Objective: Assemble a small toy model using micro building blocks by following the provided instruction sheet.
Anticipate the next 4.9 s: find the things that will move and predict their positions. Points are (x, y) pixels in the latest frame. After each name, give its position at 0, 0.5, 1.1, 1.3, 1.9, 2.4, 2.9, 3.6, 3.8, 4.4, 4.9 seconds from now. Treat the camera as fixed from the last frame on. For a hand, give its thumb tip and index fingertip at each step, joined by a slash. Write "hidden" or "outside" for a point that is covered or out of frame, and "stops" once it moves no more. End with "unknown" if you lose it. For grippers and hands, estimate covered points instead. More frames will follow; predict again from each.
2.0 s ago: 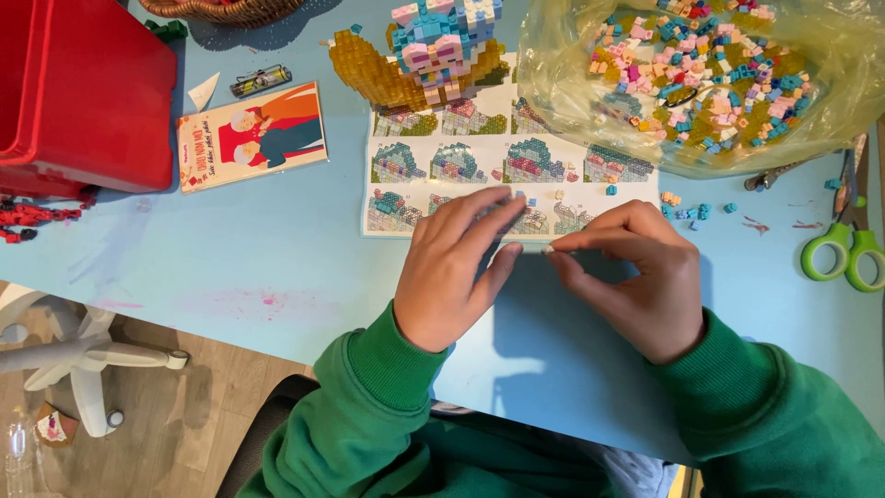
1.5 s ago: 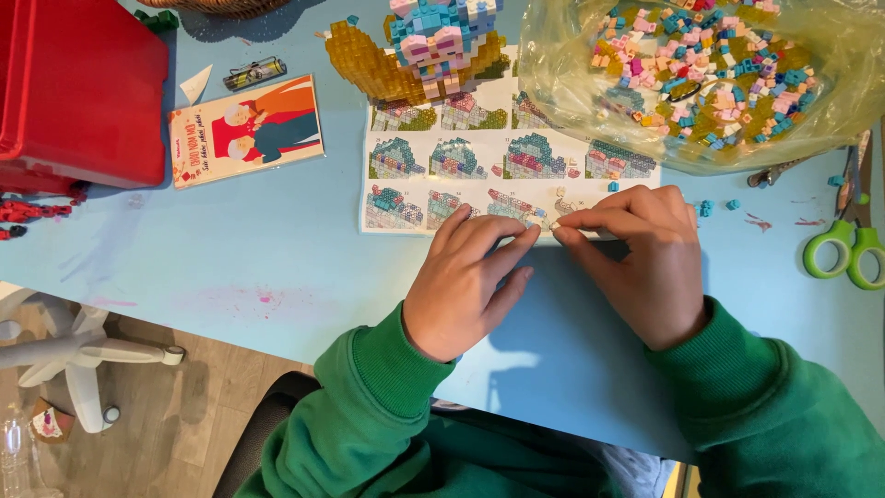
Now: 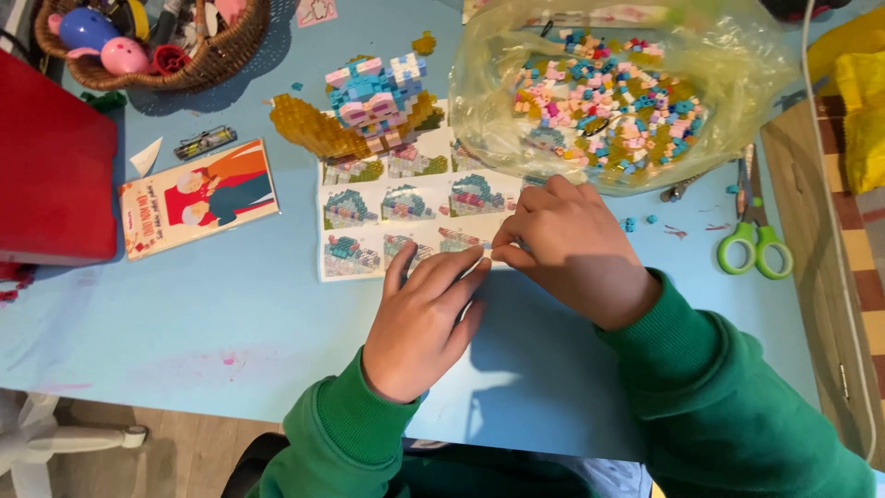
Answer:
left hand: (479, 301)/(486, 269) (451, 278)/(442, 235) (612, 264)/(604, 201) (610, 263)/(598, 210) (636, 226)/(625, 177) (585, 199)/(590, 169) (597, 220)/(585, 204) (601, 222)/(589, 207) (600, 223)/(589, 207) (600, 226)/(617, 201) (598, 230)/(617, 208)
right hand: (496, 246)/(507, 249) (670, 176)/(666, 157) (660, 252)/(646, 231) (667, 240)/(656, 223) (656, 198)/(646, 173) (655, 180)/(646, 174) (675, 175)/(683, 164) (688, 163)/(666, 141) (689, 164)/(669, 142) (696, 146)/(700, 107) (704, 146)/(703, 114)

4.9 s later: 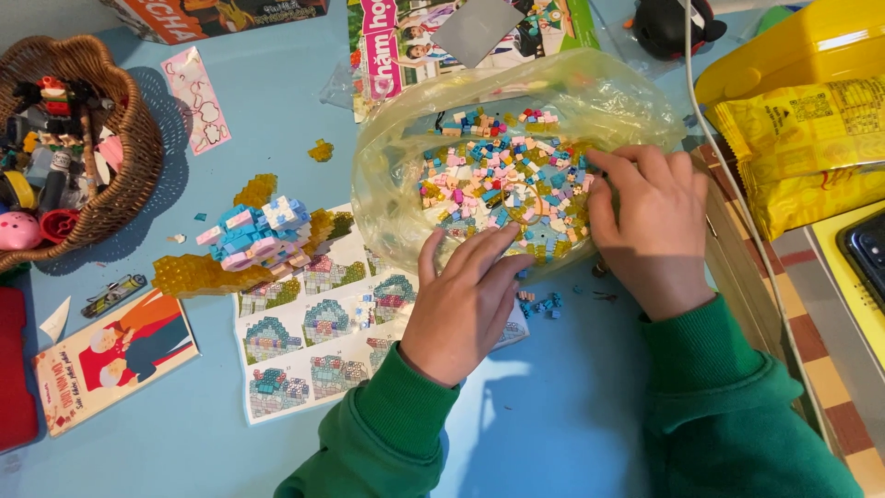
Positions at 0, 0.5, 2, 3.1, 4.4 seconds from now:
yellow plastic bag of micro blocks: (514, 163) (514, 163) (498, 180) (481, 180) (476, 173)
left hand: (514, 285)/(528, 261) (508, 287)/(526, 264) (428, 265)/(412, 224) (406, 259)/(415, 217) (399, 239)/(393, 193)
right hand: (598, 183)/(592, 152) (558, 148)/(565, 133) (505, 185)/(490, 179) (442, 221)/(418, 207) (418, 175)/(428, 158)

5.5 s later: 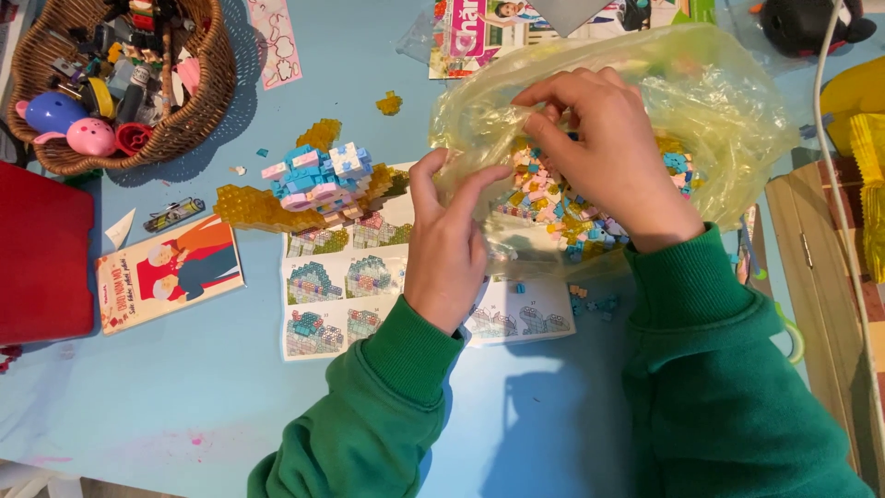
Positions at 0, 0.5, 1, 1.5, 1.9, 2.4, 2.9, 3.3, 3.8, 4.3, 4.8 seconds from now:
yellow plastic bag of micro blocks: (608, 145) (600, 153) (600, 155) (598, 157) (592, 157) (590, 162) (592, 163) (583, 164) (588, 171) (593, 171) (595, 192)
left hand: (453, 238)/(507, 171) (455, 235)/(479, 154) (458, 229)/(475, 157) (457, 230)/(471, 152) (457, 234)/(466, 153) (468, 229)/(459, 154) (472, 231)/(463, 156) (465, 229)/(461, 160) (470, 237)/(463, 162) (472, 239)/(468, 164) (589, 240)/(610, 181)
right hand: (529, 118)/(518, 105) (514, 119)/(517, 134) (519, 115)/(506, 126) (529, 131)/(555, 162) (542, 150)/(536, 125) (553, 177)/(541, 156) (524, 177)/(518, 162) (512, 172)/(515, 157) (519, 179)/(516, 160) (514, 208)/(511, 181) (655, 173)/(659, 159)

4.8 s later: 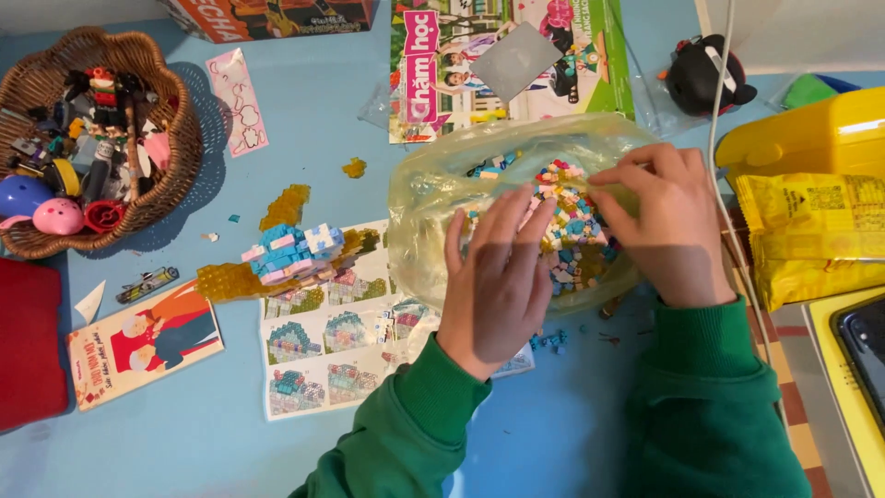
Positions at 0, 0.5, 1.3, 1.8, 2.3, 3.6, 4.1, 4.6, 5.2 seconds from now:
yellow plastic bag of micro blocks: (532, 214) (532, 214) (532, 214) (532, 214) (532, 214) (547, 202) (557, 211) (572, 211) (578, 199)
left hand: (538, 257)/(550, 203) (543, 243)/(547, 213) (551, 243)/(548, 232) (545, 250)/(537, 224) (536, 245)/(556, 216) (506, 228)/(504, 180) (501, 220)/(509, 164) (620, 278)/(653, 258) (531, 236)/(560, 218)
right hand: (592, 191)/(595, 177) (589, 221)/(592, 216) (603, 195)/(572, 182) (579, 206)/(576, 190) (602, 192)/(576, 201) (501, 156)/(508, 141) (546, 181)/(547, 179) (640, 276)/(654, 235) (646, 271)/(636, 261)

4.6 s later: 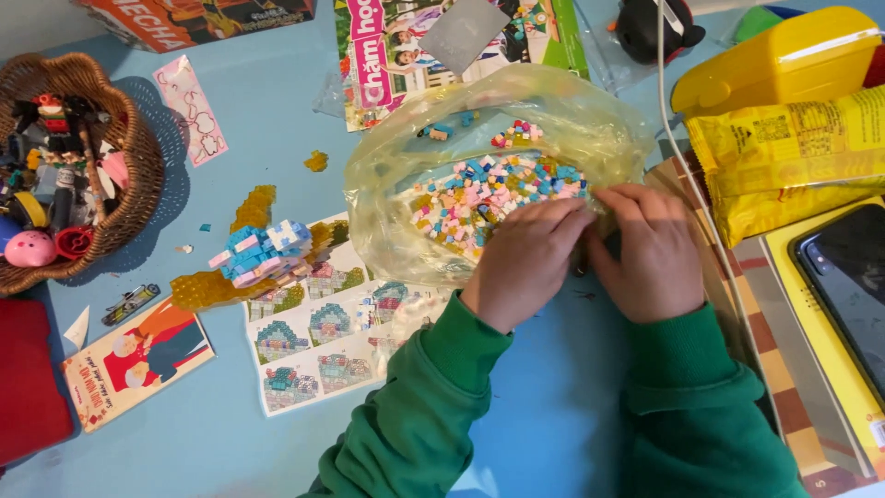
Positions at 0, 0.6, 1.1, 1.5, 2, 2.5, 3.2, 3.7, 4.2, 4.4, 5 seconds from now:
yellow plastic bag of micro blocks: (498, 177) (499, 165) (499, 170) (499, 169) (499, 164) (500, 167) (497, 163) stops
left hand: (566, 238)/(596, 214) (474, 208)/(500, 185) (524, 211)/(541, 198) (517, 195)/(529, 186) (480, 194)/(494, 172) (461, 217)/(469, 178) (485, 212)/(495, 214) (492, 220)/(492, 222) (493, 208)/(490, 213) (484, 207)/(494, 204) (454, 256)/(483, 217)
right hand: (593, 233)/(599, 191) (597, 228)/(586, 220) (591, 231)/(583, 212) (591, 230)/(584, 212) (591, 231)/(588, 222) (585, 237)/(588, 226) (581, 234)/(587, 223) (580, 235)/(587, 222) (583, 234)/(587, 222) (584, 233)/(587, 220) (497, 286)/(491, 263)

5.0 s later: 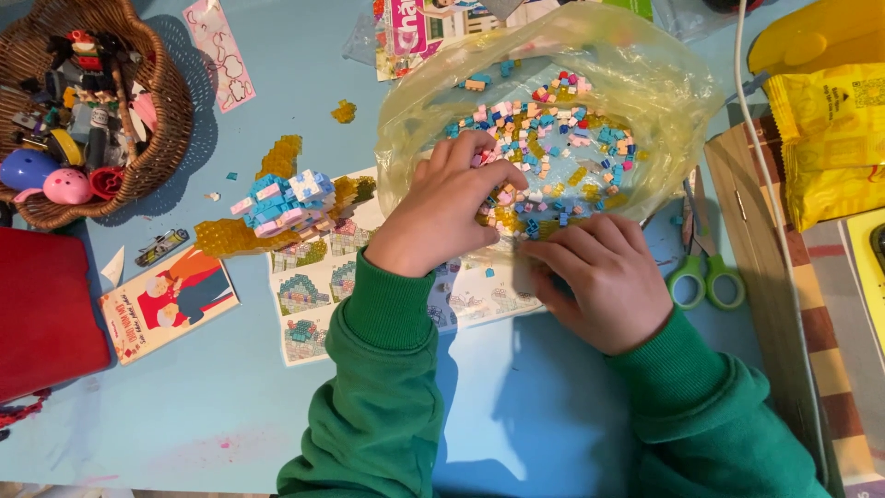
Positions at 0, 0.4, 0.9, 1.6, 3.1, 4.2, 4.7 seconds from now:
small white micro block: hidden hidden hidden hidden (574, 160) (590, 150) (572, 164)
left hand: (483, 234)/(518, 193) (473, 207)/(506, 186) (462, 177)/(506, 170) (496, 181)/(514, 158) (500, 200)/(519, 159) (473, 154)/(507, 118) (495, 163)/(517, 144)
right hand: (528, 270)/(523, 244) (539, 250)/(545, 219) (544, 236)/(534, 204) (531, 185)/(536, 168) (575, 162)/(566, 155) (602, 152)/(604, 154) (582, 167)/(585, 159)

